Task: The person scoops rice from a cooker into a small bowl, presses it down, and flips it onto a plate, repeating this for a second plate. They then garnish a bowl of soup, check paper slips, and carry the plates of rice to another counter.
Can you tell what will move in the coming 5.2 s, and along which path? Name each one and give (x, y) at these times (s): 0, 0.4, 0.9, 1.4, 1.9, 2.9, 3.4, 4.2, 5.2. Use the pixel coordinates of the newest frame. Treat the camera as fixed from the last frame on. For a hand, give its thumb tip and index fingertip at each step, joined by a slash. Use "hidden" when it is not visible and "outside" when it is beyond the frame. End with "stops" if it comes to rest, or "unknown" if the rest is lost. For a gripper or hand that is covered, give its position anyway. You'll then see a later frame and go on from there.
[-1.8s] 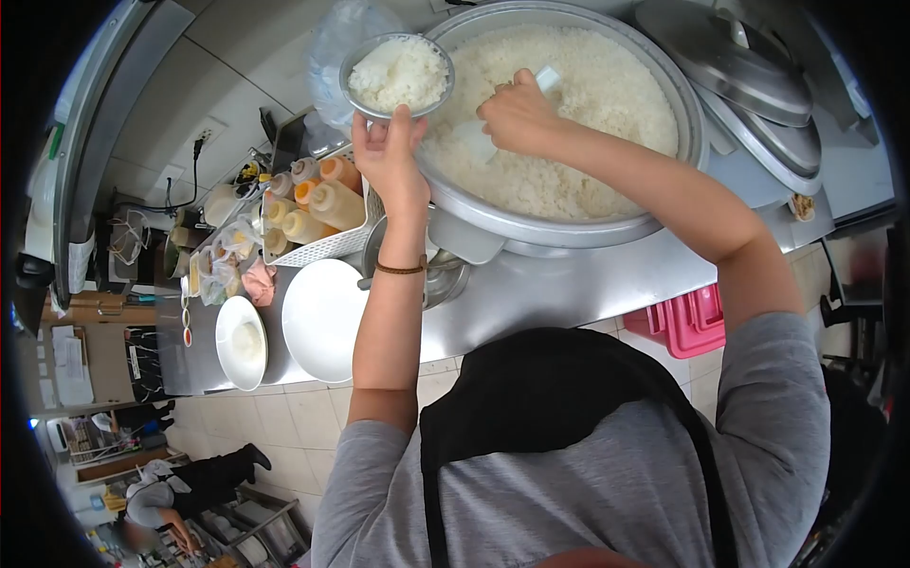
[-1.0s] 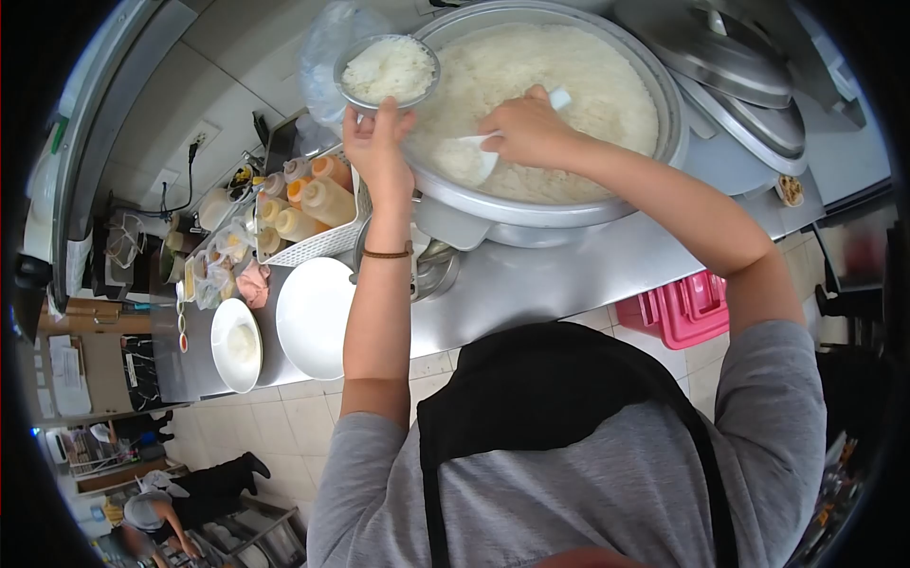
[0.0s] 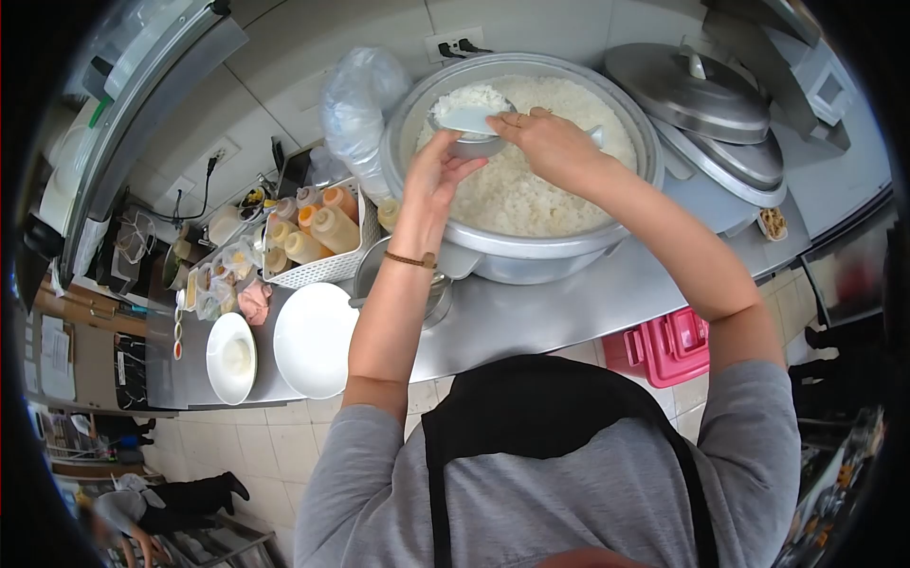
small metal rice mold bowl: (472, 121) (482, 123) (488, 129) (481, 120) (482, 126) (322, 333) (328, 332) (326, 325) (324, 325)
white plastic rice paddle: (486, 122) (513, 91) (501, 115) (548, 89) (514, 104) (295, 326) (315, 342) (308, 321) (322, 307)
left hand: (455, 132)/(463, 129) (458, 139)/(467, 131) (465, 145)/(469, 136) (465, 141)/(468, 130) (469, 134)/(479, 133) (299, 357)/(304, 349) (306, 339)/(311, 342) (281, 336)/(309, 341) (289, 347)/(305, 340)
right hand: (538, 143)/(497, 118) (549, 119)/(514, 90) (559, 123)/(516, 110) (560, 110)/(528, 83) (578, 110)/(532, 96) (311, 339)/(304, 325) (321, 353)/(314, 339) (310, 328)/(314, 316) (315, 321)/(321, 310)

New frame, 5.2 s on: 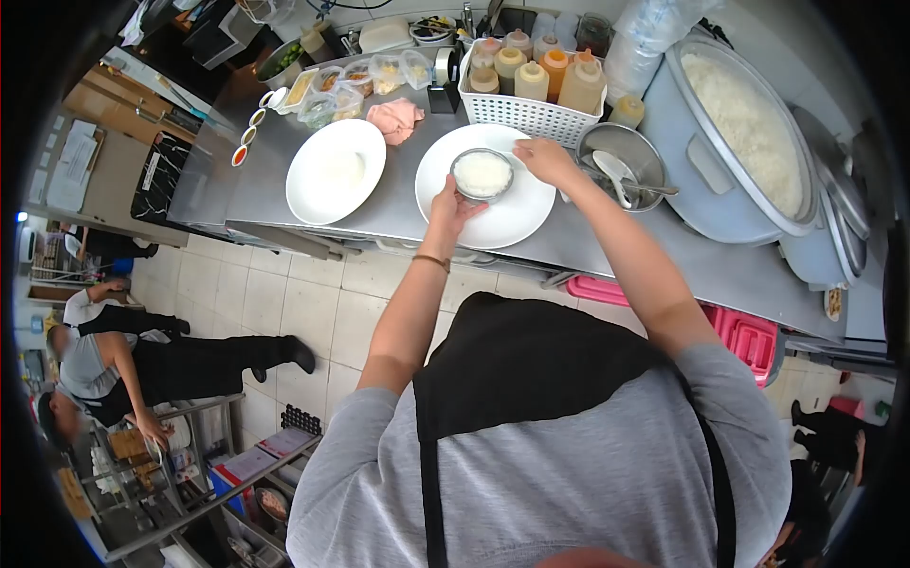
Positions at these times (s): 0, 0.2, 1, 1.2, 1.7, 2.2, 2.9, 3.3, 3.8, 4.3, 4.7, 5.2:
small metal rice mold bowl: (482, 175) (484, 169) (489, 182) (491, 181) (414, 158) (444, 186) (619, 147) (619, 159) (619, 159) (619, 159) (619, 159) hidden
white plastic rice paddle: (520, 151) (496, 171) (609, 166) (619, 178) (619, 178) (619, 178) (619, 178) (619, 178) (619, 178) hidden hidden hidden
round white plate: (485, 187) (485, 187) (485, 187) (485, 187) (485, 187) (485, 187) (485, 187) (488, 183) (481, 193) (696, 335) (751, 446) (813, 425)
round white plate: (336, 172) (336, 172) (336, 172) (336, 172) (336, 172) (336, 172) (336, 172) (336, 169) (333, 171) (546, 152) (735, 332) (756, 298)
left hand: (451, 175)/(468, 177) (464, 184)/(480, 189) (499, 214)/(500, 188) (499, 214)/(499, 185) (425, 185)/(407, 176) (421, 210)/(423, 204) (359, 218)/(367, 217) (327, 214)/(332, 208) (316, 228)/(314, 216) (476, 218)/(484, 191) (713, 336)/(716, 318) (744, 301)/(742, 289)
right hand: (514, 159)/(516, 153) (506, 184)/(513, 177) (613, 156)/(614, 145) (544, 186)/(547, 180) (498, 208)/(498, 202) (461, 162)/(462, 155) (642, 141)/(643, 129) (539, 227)/(543, 235) (532, 234)/(527, 221) (712, 402)/(710, 381) (727, 489)/(728, 478) (791, 458)/(790, 452)

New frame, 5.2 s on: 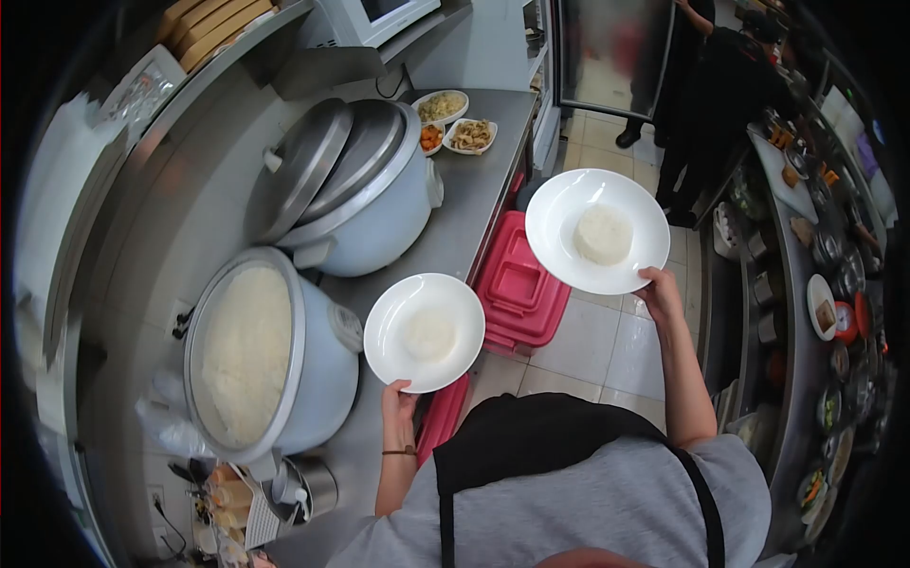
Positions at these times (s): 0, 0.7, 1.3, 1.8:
round white plate: (597, 231) (539, 105) (504, 97) (494, 80)
round white plate: (424, 332) (415, 310) stops
left hand: (409, 382)/(404, 366) (396, 351)/(396, 350) (471, 450)/(483, 449) (543, 463)/(538, 463)
right hand: (642, 272)/(635, 264) (561, 124)/(558, 126) (520, 113)/(524, 122) (281, 165)/(273, 151)

